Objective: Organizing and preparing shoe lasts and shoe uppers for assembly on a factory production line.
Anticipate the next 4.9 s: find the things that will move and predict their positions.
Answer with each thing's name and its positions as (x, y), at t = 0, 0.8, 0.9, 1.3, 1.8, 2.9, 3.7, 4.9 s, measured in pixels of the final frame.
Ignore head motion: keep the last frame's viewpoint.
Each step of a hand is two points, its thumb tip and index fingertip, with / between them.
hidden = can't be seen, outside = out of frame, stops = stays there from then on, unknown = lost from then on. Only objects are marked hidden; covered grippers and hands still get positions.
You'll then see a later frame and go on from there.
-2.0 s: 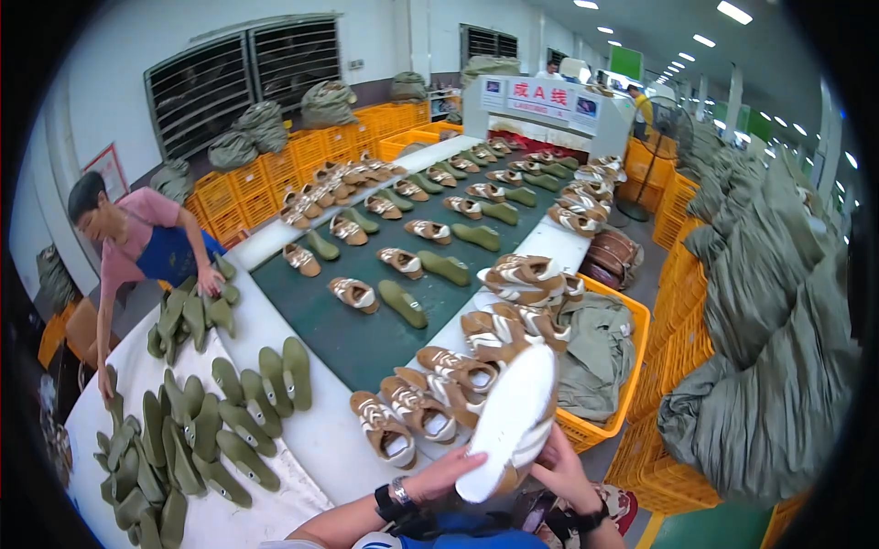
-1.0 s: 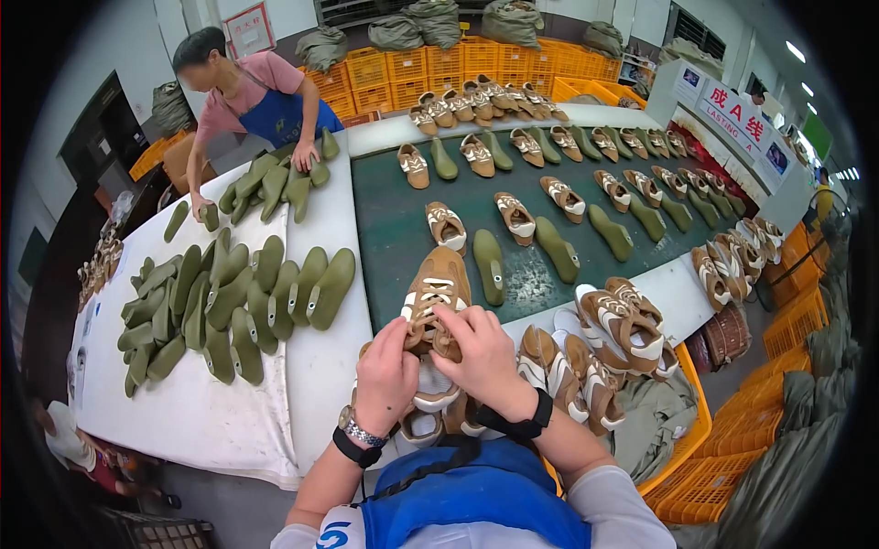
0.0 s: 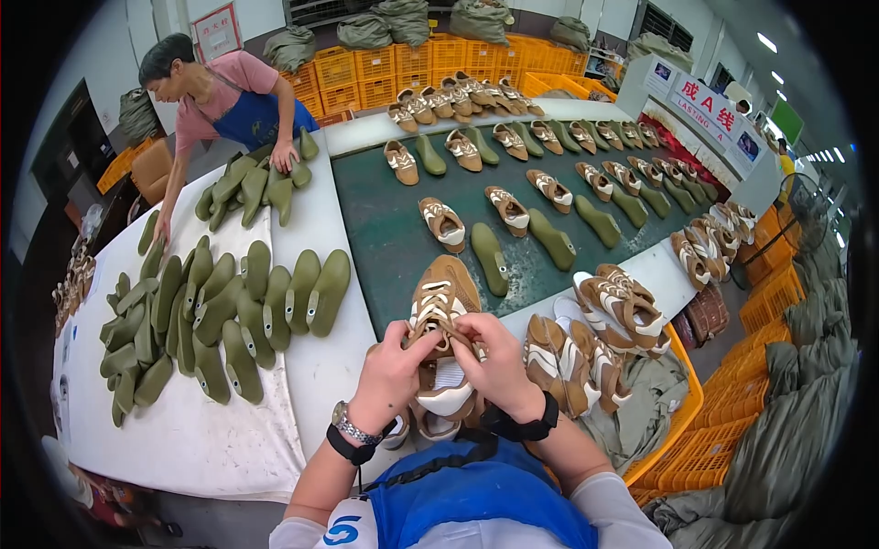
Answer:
brown and white shoe upper: (445, 329) (506, 328) (514, 327) (520, 337) (522, 321) (379, 234) stops
green shoe last: (328, 291) (325, 287) (328, 290) (395, 281) (426, 287) stops
green shoe last: hidden hidden hidden hidden hidden (154, 380) (154, 380) (146, 449)
green shoe last: hidden hidden hidden hidden hidden (187, 344) (187, 344) (178, 390)
left hand: (413, 356)/(435, 333) (337, 306)/(322, 281) (322, 305)/(306, 282) (399, 293)/(398, 282) (441, 304)/(428, 285) (336, 482)/(314, 468) (301, 467)/(284, 447) (151, 463)/(138, 460)
right hand: (461, 339)/(460, 325) (501, 382)/(514, 363) (508, 382)/(523, 364) (511, 396)/(530, 381) (509, 390)/(525, 372) (404, 256)/(394, 241) (411, 417)/(394, 398) (177, 374)/(178, 355)

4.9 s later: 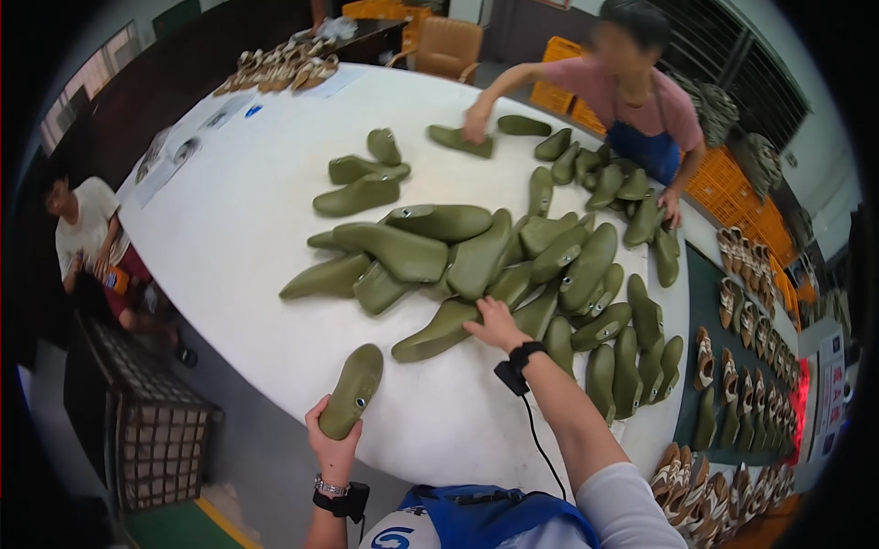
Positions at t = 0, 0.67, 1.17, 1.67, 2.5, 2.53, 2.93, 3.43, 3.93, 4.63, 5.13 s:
green shoe last: (352, 391) (396, 402) (616, 449) (635, 450) stops
green shoe last: (437, 332) (438, 391) (654, 464) (652, 472) (656, 464) stops
green shoe last: (380, 287) (380, 287) (380, 287) (380, 287) (384, 307) (386, 311) (445, 458) (566, 456) stops
green shoe last: (394, 250) (394, 250) (394, 250) (394, 250) (378, 257) (385, 263) (563, 466) (592, 464) stops
green shoe last: (325, 279) (325, 279) (325, 279) (325, 279) (325, 279) (325, 279) (325, 279) (325, 279) (317, 285) (284, 322) (450, 381)
green shoe last: hidden hidden hidden hidden (339, 246) (339, 246) (339, 246) (339, 246) (339, 246) (350, 286) (571, 425)
left hand: (356, 421)/(325, 401) (388, 420)/(378, 387) (601, 452)/(613, 428) (535, 413)/(540, 394) (392, 302)/(377, 295) (393, 309)/(377, 302) (427, 455)/(418, 446) (564, 452)/(572, 430) (356, 301)/(348, 258) (315, 339)/(276, 314) (375, 353)/(392, 334)
right hand: (467, 325)/(478, 303) (448, 414)/(463, 386) (633, 491)/(652, 479) (643, 473)/(654, 462) (411, 305)/(400, 255) (415, 313)/(409, 262) (580, 494)/(579, 463) (580, 485)/(603, 468) (461, 291)/(447, 257) (374, 325)/(377, 274) (613, 434)/(587, 434)

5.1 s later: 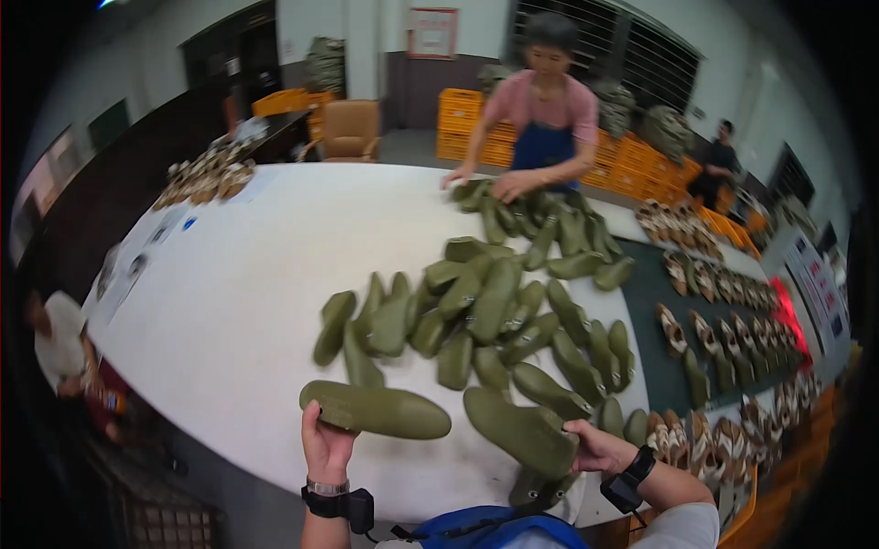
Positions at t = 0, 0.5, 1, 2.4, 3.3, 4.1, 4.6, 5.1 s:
green shoe last: (374, 410) (587, 291) (568, 253) (568, 253) hidden hidden hidden hidden
green shoe last: (522, 431) (606, 326) (607, 298) stops
green shoe last: hidden hidden hidden (631, 355) (579, 275) hidden hidden hidden
green shoe last: hidden hidden (372, 294) (373, 300) (558, 250) hidden hidden hidden
green shoe last: hidden hidden hidden hidden hidden (372, 333) (378, 325) (406, 425)
green shoe last: hidden hidden hidden hidden hidden (409, 372) (411, 376) (453, 474)
green shoe last: hidden hidden hidden hidden hidden (410, 311) (406, 302) (442, 416)
left hand: (315, 403)/(328, 387) (548, 277)/(551, 279) (376, 311)/(366, 295) (378, 314)/(362, 315) (536, 250)/(534, 255) (379, 343)/(350, 334) (382, 350)/(361, 329) (416, 459)/(390, 431)
right hand: (560, 426)/(539, 434) (623, 315)/(606, 322) (589, 342)/(578, 340) (658, 367)/(642, 372) (588, 273)/(585, 277) (472, 386)/(471, 381) (399, 323)/(409, 305) (458, 453)/(468, 436)

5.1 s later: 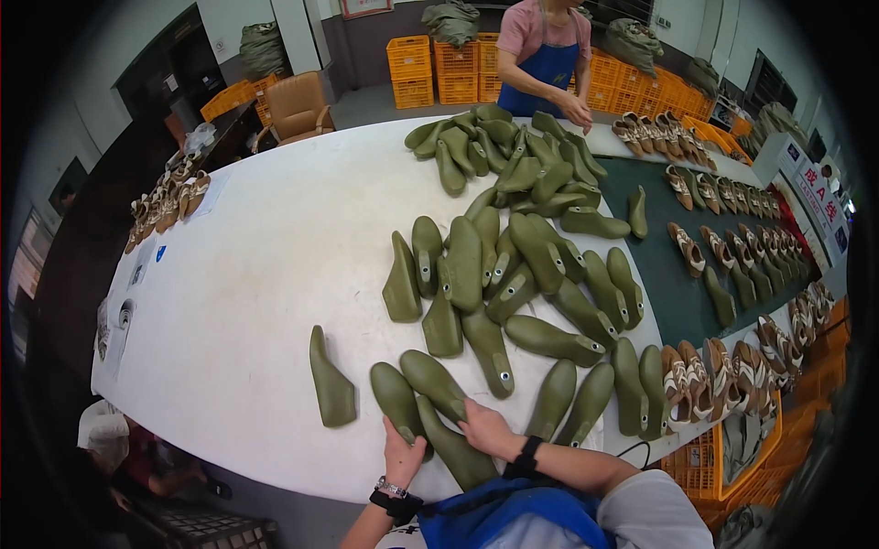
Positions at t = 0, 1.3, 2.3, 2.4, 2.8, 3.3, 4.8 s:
green shoe last: (398, 405) (480, 432) stops
green shoe last: (457, 446) (506, 430) stops
green shoe last: (435, 386) (521, 398) stops
green shoe last: (331, 380) (396, 382) (717, 349) (719, 324) (663, 284) (651, 279) (680, 287)
brown and white shoe upper: hidden hidden (711, 385) (711, 385) (711, 385) (711, 385) (728, 345)
left hand: (419, 436)/(387, 411) (390, 416)/(407, 392) (584, 449)/(587, 423) (584, 448)/(587, 423) (588, 454)/(581, 438) (647, 450)/(638, 440) (726, 377)/(717, 343)
right hand: (460, 422)/(467, 402) (574, 442)/(590, 405) (740, 357)/(729, 349) (741, 332)/(731, 326) (677, 290)/(675, 277) (666, 297)/(669, 288) (740, 376)/(746, 356)

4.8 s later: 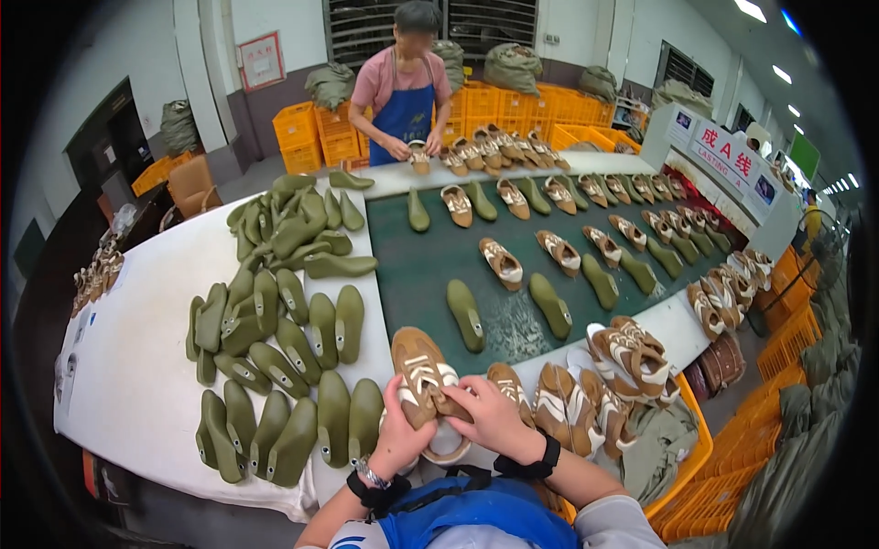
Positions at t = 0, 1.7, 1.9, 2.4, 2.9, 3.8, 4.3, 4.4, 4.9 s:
green shoe last: (365, 419) (365, 419) (365, 419) (365, 419) (365, 416) (402, 335) (418, 333) stops
brown and white shoe upper: (426, 377) (420, 373) (427, 343) (430, 284) (435, 269) stops
brown and white shoe upper: (402, 428) (402, 428) (402, 428) (402, 428) (402, 428) (402, 428) (402, 419) (401, 420) (425, 404)
brown and white shoe upper: (446, 436) (446, 436) (446, 436) (446, 436) (446, 436) (446, 436) (444, 411) (443, 413) (453, 393)
left hand: (432, 419)/(399, 375) (401, 385)/(409, 368) (400, 378)/(398, 351) (383, 448)/(368, 425) (369, 449)/(345, 430) (401, 342)/(399, 331) (390, 436)/(380, 409) (394, 438)/(384, 418) (410, 417)/(408, 407)
right hand: (450, 420)/(446, 393) (432, 423)/(428, 403) (428, 377)/(426, 361) (436, 297)/(432, 284) (483, 393)/(468, 382) (527, 502)/(523, 486) (461, 450)/(450, 439) (451, 452)/(440, 445) (441, 410)/(442, 387)

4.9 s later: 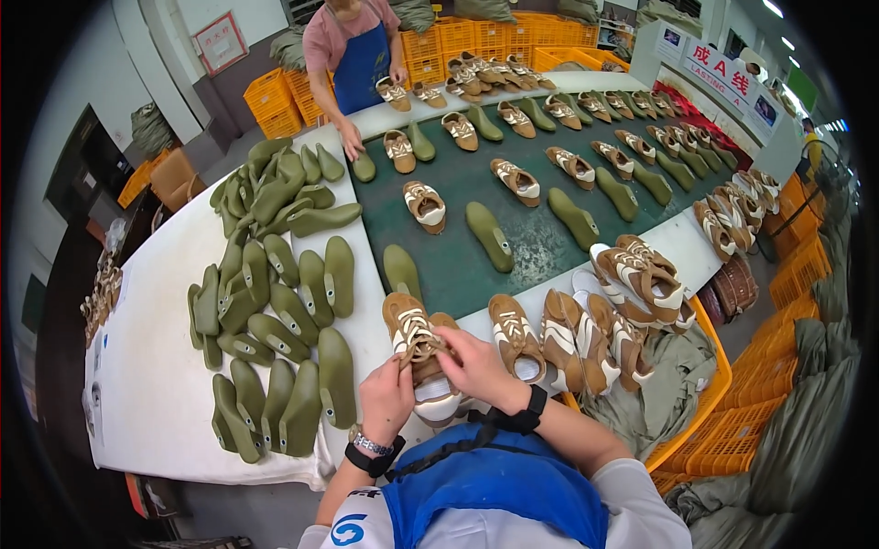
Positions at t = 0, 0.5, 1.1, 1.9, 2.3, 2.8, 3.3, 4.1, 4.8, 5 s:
brown and white shoe upper: (418, 353) (431, 340) (392, 376) (379, 363) stops
brown and white shoe upper: (448, 336) (448, 336) (448, 363) (441, 364) (450, 362) (463, 313) (464, 311) (480, 319) (480, 329) (479, 339)
left hand: (407, 368)/(404, 358) (403, 362)/(392, 337) (385, 396)/(378, 369) (422, 396)/(413, 374) (430, 389)/(424, 369) (467, 361)/(451, 321) (439, 364)/(420, 328) (445, 340)/(445, 315) (456, 371)/(477, 357) (456, 385)/(470, 383)
right hand: (438, 357)/(435, 332) (451, 375)/(431, 369) (464, 410)/(451, 400) (524, 371)/(519, 359) (582, 376)/(595, 370) (459, 404)/(446, 380) (448, 373)/(442, 357) (487, 359)/(481, 360) (508, 358)/(517, 346) (517, 350)/(529, 339)

